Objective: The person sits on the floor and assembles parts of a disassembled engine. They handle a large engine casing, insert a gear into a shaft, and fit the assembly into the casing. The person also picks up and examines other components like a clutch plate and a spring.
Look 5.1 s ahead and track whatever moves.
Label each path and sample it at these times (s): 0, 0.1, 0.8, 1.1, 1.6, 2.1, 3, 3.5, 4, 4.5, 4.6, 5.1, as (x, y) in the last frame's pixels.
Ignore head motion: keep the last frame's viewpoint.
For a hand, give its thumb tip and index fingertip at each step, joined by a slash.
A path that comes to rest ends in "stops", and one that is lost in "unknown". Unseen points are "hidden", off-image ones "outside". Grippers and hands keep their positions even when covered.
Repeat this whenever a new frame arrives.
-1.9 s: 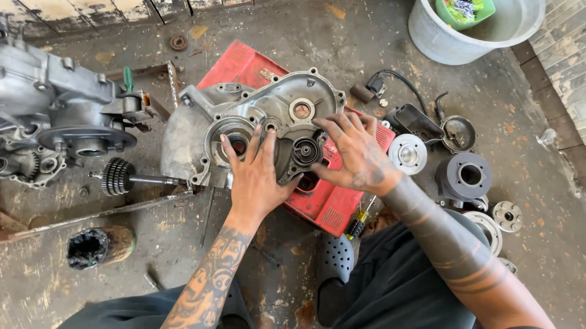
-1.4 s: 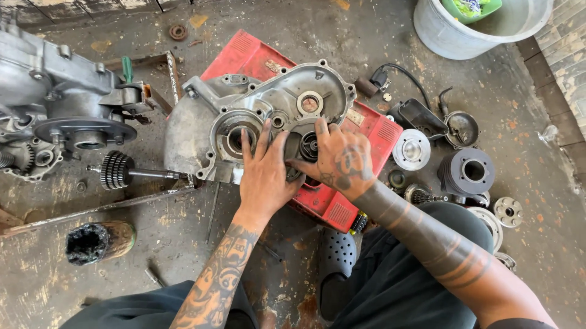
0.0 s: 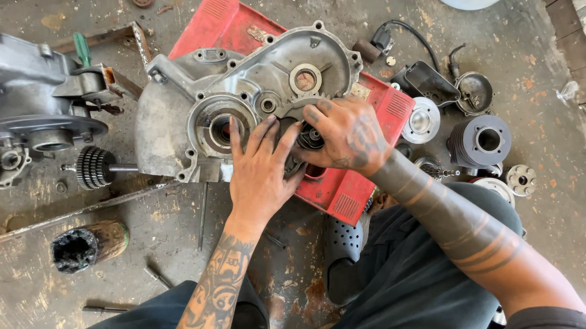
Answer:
metal coil spring: (311, 136) (311, 137) (306, 138) (306, 138) (293, 149) (289, 146) (296, 143) (301, 135) (282, 189) (191, 216) (188, 215) (198, 212)
toothed sector gear with shaft: (296, 114) (296, 113) (285, 113) (285, 113) (285, 113) (285, 113) (285, 113) (285, 113) (285, 113) (287, 112) (286, 110) (298, 98)
left hand: (302, 169)/(300, 122) (300, 170)/(297, 121) (303, 167)/(277, 113) (268, 169)/(255, 120) (241, 213)/(234, 178) (257, 210)/(252, 181) (259, 210)/(254, 182) (261, 211)/(257, 183) (281, 226)/(252, 170) (237, 212)/(190, 178) (236, 209)/(186, 175) (243, 207)/(199, 172)
right hand: (291, 153)/(310, 118) (292, 156)/(312, 114) (322, 160)/(345, 120) (345, 145)/(357, 122) (304, 150)/(306, 132) (290, 139)/(307, 132) (287, 155)/(304, 119) (291, 139)/(310, 114) (287, 198)/(281, 150) (292, 147)/(301, 114) (290, 144)/(300, 115) (294, 123)/(303, 108)

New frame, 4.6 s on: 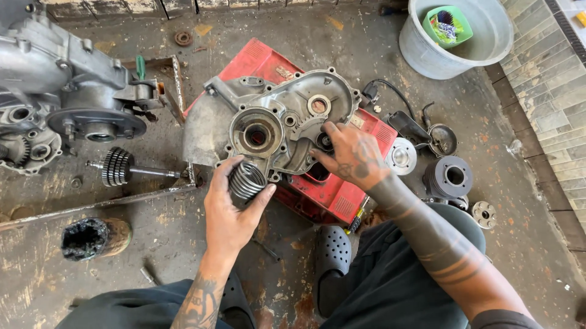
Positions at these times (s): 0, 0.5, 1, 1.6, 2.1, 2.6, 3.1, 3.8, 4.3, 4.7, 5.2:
metal coil spring: (246, 181) (252, 181) (240, 179) (241, 170) (253, 182) (257, 190) (125, 181) (114, 193) (203, 200) (250, 211) (239, 217)
toothed sector gear with shaft: (312, 130) (323, 120) (354, 127) (304, 184) (290, 200) (301, 189) (343, 179) (342, 172) (325, 169) (308, 173) (303, 174)
left hand: (277, 189)/(241, 158) (281, 190)/(251, 158) (251, 186)/(241, 158) (234, 180)/(237, 146) (263, 208)/(250, 154) (285, 204)/(256, 168) (153, 169)/(107, 165) (136, 185)/(87, 191) (238, 202)/(174, 148) (269, 194)/(236, 155) (268, 219)/(233, 157)
right hand: (316, 152)/(326, 130) (322, 134)/(331, 122) (365, 108)/(362, 110) (309, 201)/(314, 159) (298, 217)/(299, 176) (306, 207)/(309, 168) (346, 193)/(354, 151) (346, 190)/(348, 141) (328, 193)/(333, 142) (306, 191)/(316, 152) (310, 193)/(313, 154)

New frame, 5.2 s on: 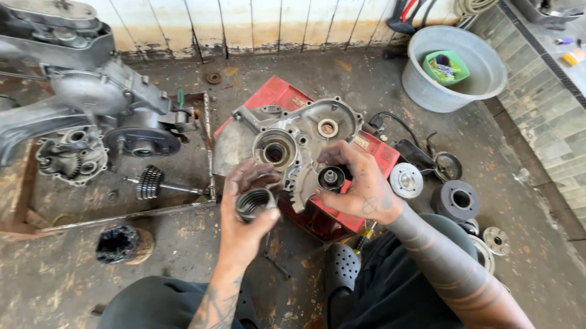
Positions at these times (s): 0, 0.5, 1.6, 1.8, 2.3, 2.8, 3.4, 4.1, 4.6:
metal coil spring: (255, 205) (306, 230) (295, 215) (281, 197) (294, 203) (312, 233) (318, 244) (283, 224) (303, 218)
toothed sector gear with shaft: (311, 181) (332, 167) (346, 208) (341, 211) (337, 221) (345, 208) (336, 215) (278, 181) (268, 187)
left hand: (280, 211)/(252, 160) (322, 248)/(327, 212) (288, 194)/(299, 182) (270, 195)/(278, 173) (291, 192)/(292, 179) (316, 212)/(329, 198) (318, 215)/(329, 212) (266, 196)/(273, 190) (253, 199)/(264, 189)
right hand: (317, 193)/(319, 158) (326, 162)/(331, 161) (361, 214)/(351, 186) (359, 219)/(348, 188) (360, 231)/(343, 198) (363, 215)/(349, 186) (352, 229)/(335, 193) (279, 236)/(271, 202) (307, 236)/(297, 196)

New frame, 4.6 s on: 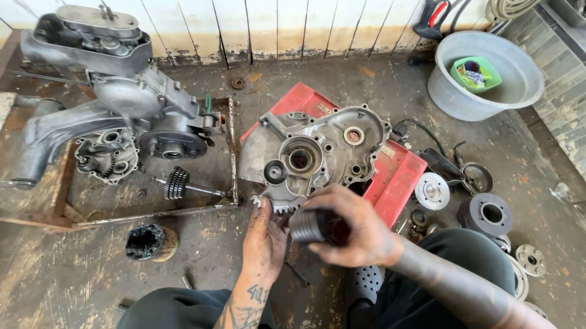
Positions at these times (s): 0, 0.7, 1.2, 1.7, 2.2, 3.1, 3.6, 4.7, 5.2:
metal coil spring: (313, 226) (370, 154) (345, 194) (331, 198) (325, 198) (328, 200) (348, 204) (356, 202) (356, 203)
toothed sector gear with shaft: (279, 192) (284, 203) (306, 210) (307, 213) (303, 216) (306, 217) (325, 218) stops
left hand: (264, 204)/(275, 194) (267, 201)/(280, 193) (298, 209)/(303, 206) (300, 211)/(306, 206) (296, 211)/(304, 202) (300, 210)/(307, 200) (320, 212)/(326, 209) stops
right hand: (317, 244)/(308, 203) (384, 164)/(365, 129) (351, 214)/(342, 176) (331, 220)/(327, 176) (320, 219)/(324, 176) (343, 222)/(328, 175) (347, 224)/(344, 184) (356, 223)/(353, 179) (350, 219)/(359, 182)

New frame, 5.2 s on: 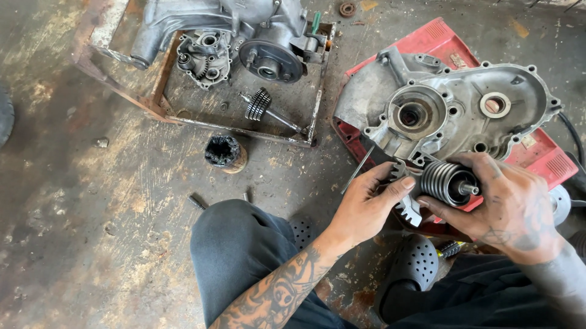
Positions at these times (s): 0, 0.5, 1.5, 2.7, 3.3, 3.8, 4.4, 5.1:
metal coil spring: (447, 183) (445, 190) (424, 174) (420, 213) (417, 200) (421, 197) (429, 191) (424, 184)
toothed sector gear with shaft: (410, 192) (409, 193) (389, 183) (380, 206) (378, 199) (380, 200) (384, 200) (375, 195)
left hand: (410, 184)/(415, 183) (409, 183)/(413, 188) (385, 172)/(394, 170) (377, 190)/(389, 190) (373, 183)/(385, 182) (375, 182)/(387, 177) (376, 185)/(388, 173) (366, 166)/(386, 181)
right hand: (431, 199)/(459, 160) (423, 197)/(450, 164) (410, 205)/(438, 135) (425, 252)/(415, 185) (404, 232)/(415, 170) (400, 225)/(425, 175) (424, 232)/(419, 157) (431, 217)/(416, 165)

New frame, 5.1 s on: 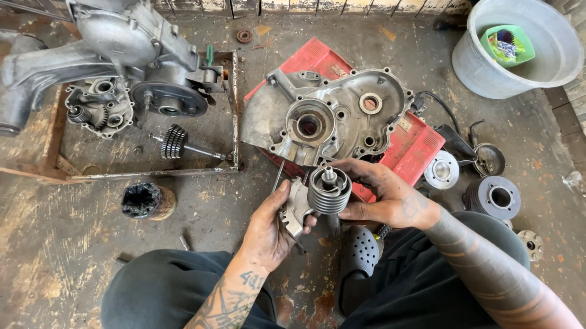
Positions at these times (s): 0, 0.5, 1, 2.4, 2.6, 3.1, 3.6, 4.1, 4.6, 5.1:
metal coil spring: (329, 190) (331, 192) (327, 208) (327, 210) (321, 203) (316, 192) (317, 188) (326, 192) (338, 196) (339, 200)
toothed sector gear with shaft: (298, 207) (300, 213) (297, 215) (300, 209) (297, 206) (286, 194) (284, 189) (303, 191) (317, 199) (320, 201)
left hand: (282, 183)/(305, 193) (293, 186)/(307, 191) (292, 188)/(305, 187) (305, 206)/(313, 191) (298, 201)/(307, 190) (297, 203)/(297, 180) (300, 208)/(295, 182) (319, 220)/(296, 194) (314, 226)/(316, 212) (315, 223)/(318, 213)
right hand: (339, 219)/(320, 174) (340, 225)/(317, 172) (333, 241)/(313, 184) (334, 235)/(322, 183) (330, 229)/(320, 178) (326, 217)/(318, 157) (328, 218)/(319, 164) (334, 221)/(316, 170) (325, 224)/(316, 177) (328, 228)/(322, 175)

